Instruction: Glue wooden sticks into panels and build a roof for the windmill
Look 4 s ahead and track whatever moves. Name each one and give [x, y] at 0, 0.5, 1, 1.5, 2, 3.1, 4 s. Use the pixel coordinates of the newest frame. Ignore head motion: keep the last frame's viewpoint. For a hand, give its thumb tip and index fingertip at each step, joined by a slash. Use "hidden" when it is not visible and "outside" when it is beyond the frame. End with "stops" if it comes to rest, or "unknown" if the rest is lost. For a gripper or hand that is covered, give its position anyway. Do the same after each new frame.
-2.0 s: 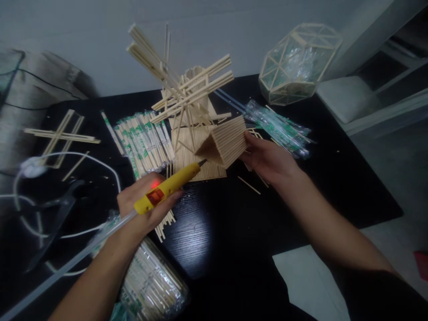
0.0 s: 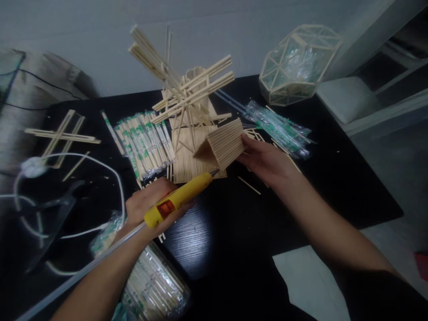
yellow hot glue gun: [178, 199] [188, 208] [112, 184] [112, 173] [116, 171] stops
triangular wooden stick roof: [221, 145] [221, 146] [222, 141] [205, 156] [206, 157] [203, 159] [201, 165]
left hand: [187, 198]/[179, 202] [197, 213]/[195, 200] [109, 198]/[130, 188] [116, 178]/[134, 173] [118, 176]/[141, 174] [118, 176]/[141, 174] [122, 176]/[142, 175]
right hand: [239, 133]/[236, 135] [239, 132]/[236, 136] [240, 140]/[245, 139] [213, 162]/[213, 162] [215, 160]/[215, 162] [210, 178]/[191, 158] [218, 173]/[186, 161]

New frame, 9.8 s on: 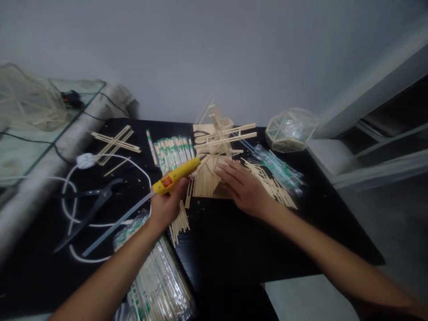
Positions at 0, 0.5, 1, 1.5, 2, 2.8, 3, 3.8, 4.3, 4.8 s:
yellow hot glue gun: [177, 175] [174, 160] [179, 162] [183, 159] [193, 156] stops
triangular wooden stick roof: [223, 184] [223, 183] [222, 184] [222, 182] [224, 181] [233, 176] [232, 176] [232, 177] stops
left hand: [184, 178]/[185, 179] [174, 171]/[171, 170] [171, 174]/[168, 164] [174, 166]/[169, 155] [207, 178]/[211, 170] [220, 187]/[230, 181] [219, 189]/[230, 182] [219, 190]/[228, 182] [202, 162]/[201, 144] [198, 165]/[193, 173]
right hand: [226, 185]/[213, 171] [217, 194]/[209, 169] [216, 192]/[209, 172] [217, 189]/[209, 173] [220, 191]/[213, 168] [246, 183]/[239, 184] [246, 186]/[239, 184] stops

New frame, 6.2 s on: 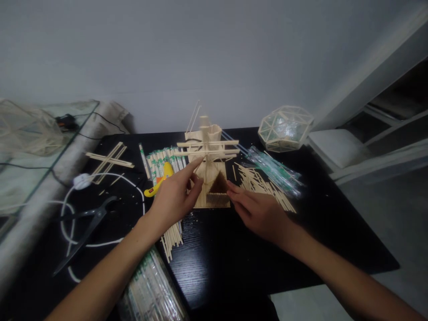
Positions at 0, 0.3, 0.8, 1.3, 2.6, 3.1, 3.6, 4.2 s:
left hand: [200, 180]/[202, 159] [204, 177]/[207, 156] [203, 174]/[206, 154] [199, 167]/[195, 142] [211, 193]/[216, 184] stops

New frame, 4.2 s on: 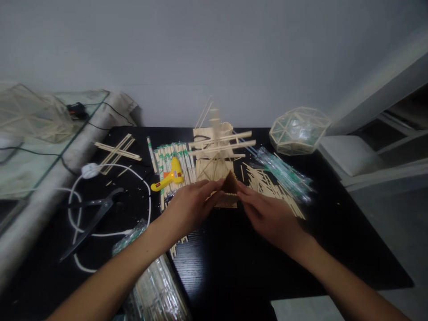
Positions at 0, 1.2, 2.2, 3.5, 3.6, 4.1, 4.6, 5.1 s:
left hand: [220, 193]/[225, 182] [220, 193]/[224, 184] [212, 196]/[223, 181] [219, 190]/[222, 184] [218, 190]/[222, 183] [205, 176]/[208, 165] [185, 167]/[182, 170] [177, 162]/[162, 179]
right hand: [246, 201]/[233, 195] [245, 201]/[233, 196] [247, 202]/[233, 194] [237, 193]/[240, 196] [237, 193]/[240, 197] [239, 189]/[243, 180] [240, 182]/[240, 188] [241, 180]/[244, 185]

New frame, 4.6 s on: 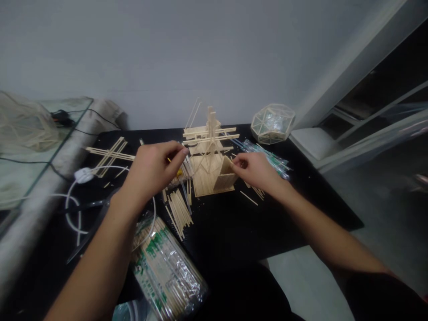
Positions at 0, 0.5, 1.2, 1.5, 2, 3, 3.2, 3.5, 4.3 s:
yellow hot glue gun: [179, 176] [179, 176] [179, 176] [179, 176] [179, 176] [174, 181] [175, 182] [174, 183] [176, 189]
triangular wooden stick roof: [225, 175] [228, 174] [231, 173] [237, 174] [238, 176] [203, 114] [189, 108] [175, 118] [164, 122]
wooden stick windmill on a base: [211, 157] [212, 158] [215, 157] [221, 157] [223, 156] [189, 88] [174, 81] [162, 99] [153, 109]
left hand: [188, 152]/[184, 157] [182, 147]/[169, 163] [196, 167]/[190, 175] [197, 168]/[194, 171] [138, 173]/[136, 176] [172, 195]/[174, 187] [172, 195]/[174, 185] [172, 197]/[176, 187] [173, 205]/[178, 185]
right hand: [233, 165]/[233, 170] [233, 164]/[236, 169] [237, 162]/[240, 172] [244, 164]/[251, 173] [245, 166]/[252, 178] [207, 103]/[210, 112] [191, 95]/[197, 106] [179, 109]/[183, 117] [168, 115]/[171, 120]

